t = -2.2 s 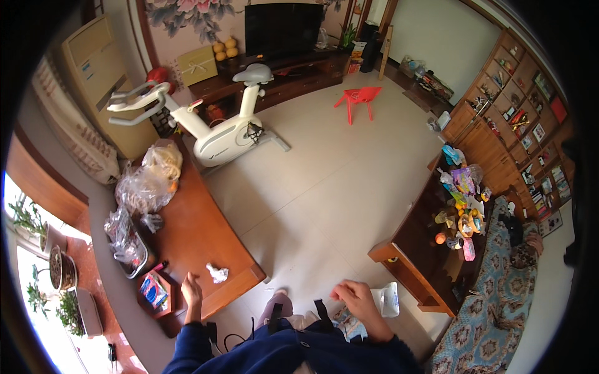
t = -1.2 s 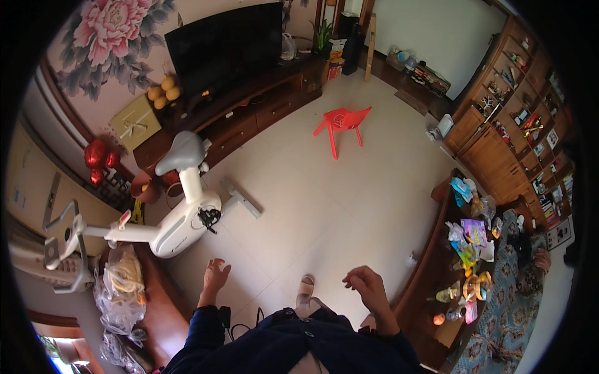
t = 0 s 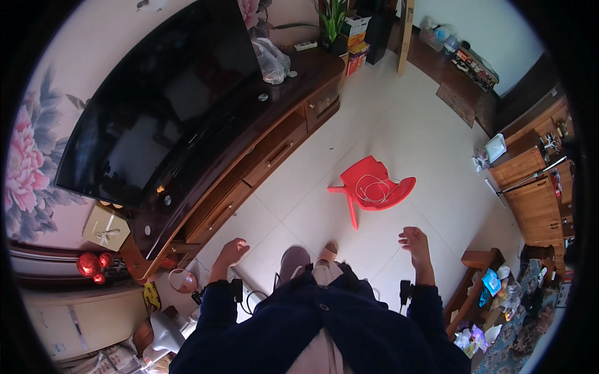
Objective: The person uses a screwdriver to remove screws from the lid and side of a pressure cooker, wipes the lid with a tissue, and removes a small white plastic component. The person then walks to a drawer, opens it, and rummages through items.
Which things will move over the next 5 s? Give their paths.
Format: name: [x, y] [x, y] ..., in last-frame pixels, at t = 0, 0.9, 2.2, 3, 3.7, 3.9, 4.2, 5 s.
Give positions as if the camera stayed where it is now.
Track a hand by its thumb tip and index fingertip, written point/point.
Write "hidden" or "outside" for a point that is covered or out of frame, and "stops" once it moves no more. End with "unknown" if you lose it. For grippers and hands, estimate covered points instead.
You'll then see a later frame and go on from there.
left hand: [247, 247]/[243, 244] [292, 69]/[280, 62] [307, 112]/[302, 101] [292, 111]/[291, 101] [288, 117]/[283, 100] [291, 117]/[284, 101] [301, 143]/[300, 129] [281, 163]/[273, 154]
right hand: [405, 230]/[403, 231] [385, 123]/[384, 127] [351, 130]/[349, 133] [328, 130]/[325, 131] [321, 129]/[318, 131] [318, 137]/[315, 136] [316, 144]/[314, 142] [294, 161]/[293, 162]

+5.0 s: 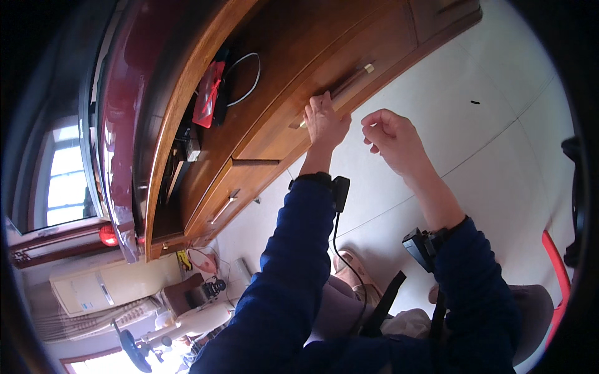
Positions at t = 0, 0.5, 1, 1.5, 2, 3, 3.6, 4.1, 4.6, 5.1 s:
wooden drawer: [323, 103] [346, 115] [359, 120] [365, 120] stops
blue and green mosquito coil box: hidden [368, 47] [368, 47] [358, 49] [374, 30] [360, 52] [324, 45] [349, 43] stops
large dark tape roll: hidden hidden [383, 98] [383, 98] [383, 98] [383, 98] [383, 98] [383, 99] [383, 65] [412, 54]
small white tape roll: hidden hidden [410, 85] [410, 85] [410, 85] [410, 85] [410, 85] [410, 85] [401, 54] hidden
blue woven strap: hidden hidden [407, 134] [407, 134] [407, 134] [407, 134] [407, 134] [407, 134] [407, 134] [411, 118]
left hand: [346, 116]/[326, 92] [383, 158]/[361, 137] [403, 192]/[384, 167] [422, 202]/[418, 178] [462, 172]/[464, 147] [411, 104]/[421, 89] [369, 100]/[365, 94] [368, 114]/[380, 99] [382, 86]/[380, 50] [399, 92]/[398, 91]
right hand: [364, 127]/[363, 127] [419, 83]/[414, 83] outside [384, 91]/[357, 43] [399, 46]/[389, 32] [422, 42]/[423, 22] [422, 23]/[422, 11] stops

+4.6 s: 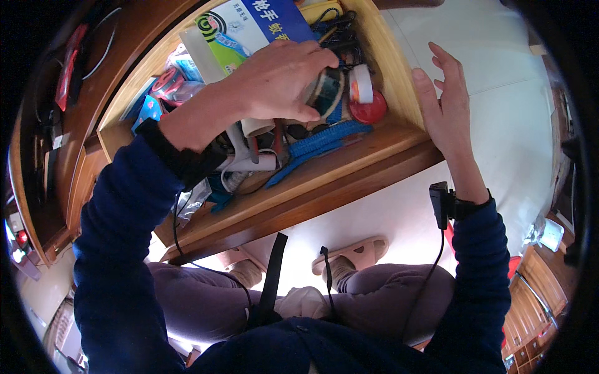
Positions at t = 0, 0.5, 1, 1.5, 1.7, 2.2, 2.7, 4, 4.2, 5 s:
large dark tape roll: [326, 92] [382, 106] stops
blue woven strap: [323, 142] [327, 142] [332, 107] [348, 139] stops
cream lint roller refill: [257, 123] [257, 123] [257, 123] [298, 106] [349, 94] stops
white lint roller with handle: [245, 157] [245, 157] [245, 157] [245, 157] [245, 157] [245, 157] [244, 156] [191, 156] [170, 151] [133, 124]
red booklet: [183, 130] [183, 130] [183, 130] [183, 130] [183, 130] [183, 130] [183, 130] [129, 145] [183, 140] [145, 85]
teal cloth: [272, 84] [272, 84] [272, 84] [272, 84] [310, 92] [295, 105] stops
left hand: [308, 107]/[331, 59] [328, 123]/[327, 119] [292, 72]/[288, 65] [271, 114]/[273, 107] [291, 121]/[311, 101] [168, 88]/[170, 71] [241, 174]/[243, 137] [189, 162]/[191, 141] [170, 153]/[169, 132] [147, 131]/[147, 106]
right hand: [416, 70]/[431, 44] [415, 71]/[432, 44] [412, 71]/[433, 45] [412, 70]/[436, 44] [416, 70]/[438, 45] [423, 69]/[442, 46] [391, 67]/[400, 37] [301, 163]/[312, 142] [305, 160]/[312, 139] [315, 153]/[319, 136]

